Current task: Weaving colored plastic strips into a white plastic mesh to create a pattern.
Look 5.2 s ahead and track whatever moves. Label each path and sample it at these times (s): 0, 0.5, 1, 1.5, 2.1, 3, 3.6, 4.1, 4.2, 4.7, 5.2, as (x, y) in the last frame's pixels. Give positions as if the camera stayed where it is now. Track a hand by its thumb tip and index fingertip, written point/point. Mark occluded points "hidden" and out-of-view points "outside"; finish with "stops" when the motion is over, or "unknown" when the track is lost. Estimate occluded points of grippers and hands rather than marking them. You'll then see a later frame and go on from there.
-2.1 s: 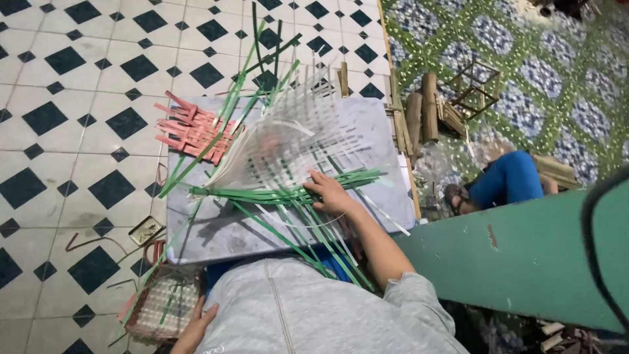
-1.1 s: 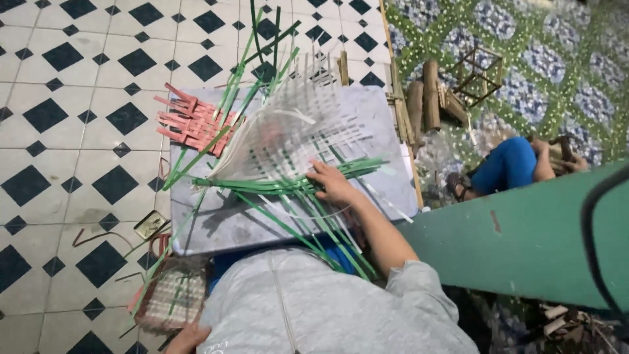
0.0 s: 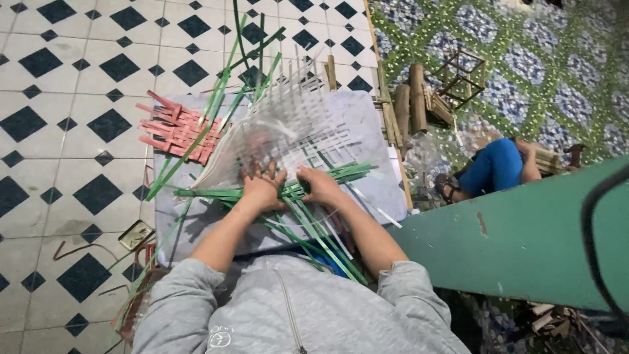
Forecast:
left hand: (289, 210)/(284, 172) (286, 204)/(284, 174) (281, 202)/(283, 173) (306, 198)/(296, 166) (307, 197)/(295, 164) (315, 189)/(300, 155) (305, 175)/(296, 154) (304, 177)/(298, 157) (304, 177)/(298, 158) (314, 186)/(301, 160) (311, 189)/(302, 164)
right hand: (305, 201)/(297, 174) (306, 198)/(297, 174) (327, 195)/(312, 162) (324, 189)/(307, 164) (327, 187)/(310, 165) (327, 198)/(329, 191) (330, 191)/(330, 182) (335, 194)/(336, 181) (334, 195)/(336, 183) (343, 196)/(340, 186) (340, 198)/(333, 192)

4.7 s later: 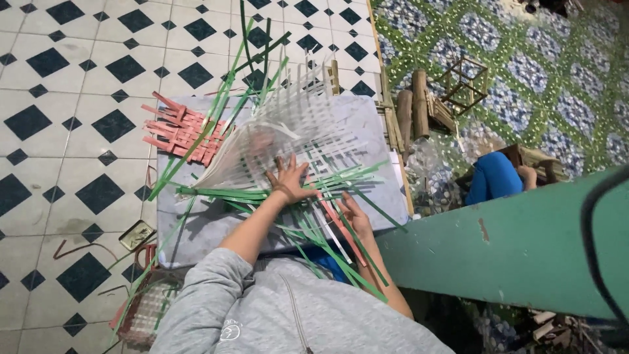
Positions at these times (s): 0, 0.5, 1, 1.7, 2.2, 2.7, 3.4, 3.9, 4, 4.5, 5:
left hand: (320, 190)/(308, 164) (318, 194)/(310, 168) (320, 193)/(310, 168) (311, 171)/(309, 163) (309, 204)/(309, 172) (309, 201)/(307, 170) (319, 198)/(309, 168) (312, 194)/(308, 170) (311, 192)/(307, 170) (310, 191)/(305, 177) (297, 197)/(305, 176)
right hand: (348, 201)/(346, 192) (346, 204)/(339, 197) (351, 204)/(340, 197) (344, 203)/(337, 196) (345, 206)/(340, 198) (344, 204)/(340, 198) (341, 213)/(336, 204) (340, 207)/(333, 200) (341, 204)/(333, 198) (347, 205)/(336, 198) (339, 212)/(333, 204)

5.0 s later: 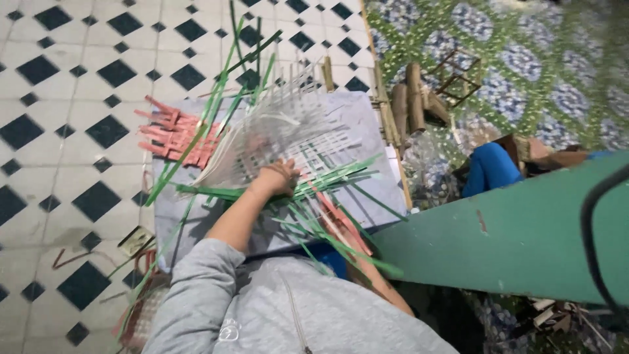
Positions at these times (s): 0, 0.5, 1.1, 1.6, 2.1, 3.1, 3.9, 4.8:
white woven plastic mesh with green and pink strips: (273, 146) (269, 146) (271, 149) (274, 152) (272, 151) (273, 151) (278, 158) (276, 153)
left hand: (291, 196)/(298, 174) (287, 192)/(295, 173) (290, 194)/(299, 173) (283, 201)/(297, 180) (287, 199)/(295, 180) (298, 207)/(296, 180) (294, 196)/(300, 185) (283, 218)/(298, 183)
right hand: (333, 210)/(327, 202) (330, 209)/(320, 204) (307, 214)/(302, 206) (305, 223)/(302, 209) (305, 224)/(301, 210) (320, 208)/(315, 197) (318, 218)/(323, 203) (322, 216)/(323, 197)

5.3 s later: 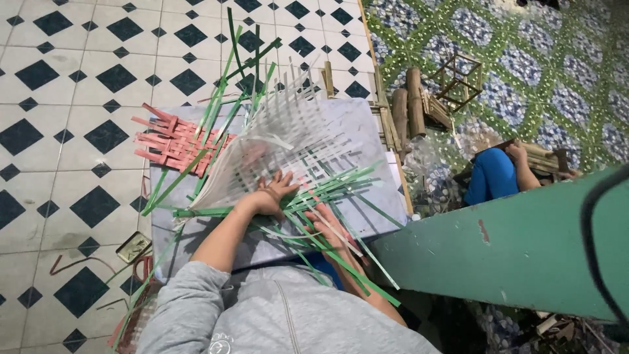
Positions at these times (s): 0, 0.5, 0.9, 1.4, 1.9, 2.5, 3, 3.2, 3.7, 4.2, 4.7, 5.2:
left hand: (283, 221)/(298, 186) (292, 215)/(301, 186) (313, 202)/(320, 187) (318, 209)/(318, 203) (319, 209)/(316, 202) (319, 209)/(321, 202) (316, 211)/(319, 205) (315, 212)/(320, 205) (315, 213)/(318, 208) (317, 210)/(324, 192) (316, 203)/(321, 185) (315, 206)/(320, 184)
right hand: (316, 223)/(321, 203) (317, 221)/(326, 204) (315, 222)/(326, 205) (312, 222)/(325, 201) (323, 228)/(332, 214) (323, 233)/(333, 207) (340, 216)/(338, 206) (351, 212)/(347, 202) (352, 212)/(351, 204) (338, 218)/(336, 213) (329, 222)/(330, 216) (329, 220)/(336, 207)

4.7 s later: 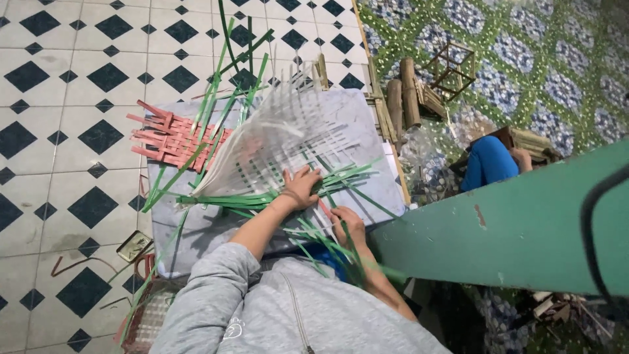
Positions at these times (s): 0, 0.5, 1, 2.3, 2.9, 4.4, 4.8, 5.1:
left hand: (316, 198)/(321, 180) (315, 200)/(320, 179) (314, 201)/(313, 170) (317, 201)/(311, 188) (314, 200)/(311, 191) (312, 200)/(321, 182) stops
right hand: (330, 216)/(331, 209) (329, 214)/(336, 201) (328, 211)/(333, 197) (332, 205)/(335, 190) (329, 213)/(332, 197) (323, 210)/(331, 191) (327, 206)/(327, 193) (327, 204)/(326, 194)

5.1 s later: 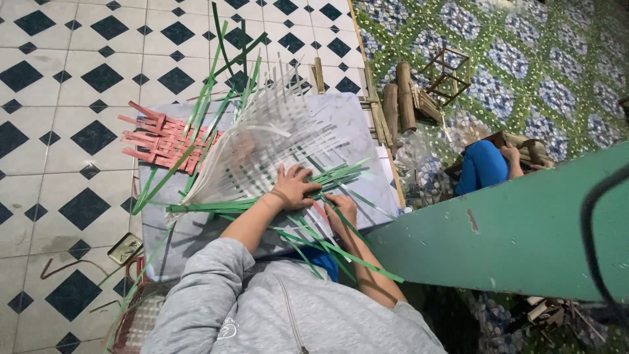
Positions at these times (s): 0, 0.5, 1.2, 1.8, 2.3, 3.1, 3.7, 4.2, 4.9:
left hand: (311, 203)/(319, 186) (312, 203)/(315, 187) (308, 168)/(306, 168) (308, 167)/(305, 168) (309, 166)/(310, 168) (316, 164)/(313, 165) (307, 164)/(307, 169) (312, 191)/(317, 179) (316, 203)/(325, 171)
right hand: (324, 205)/(323, 195) (323, 205)/(322, 196) (327, 206)/(328, 197) (327, 205)/(329, 195) (327, 204)/(330, 193) (329, 203)/(330, 194) (327, 202)/(328, 195) (323, 215)/(322, 198) (342, 198)/(342, 186)

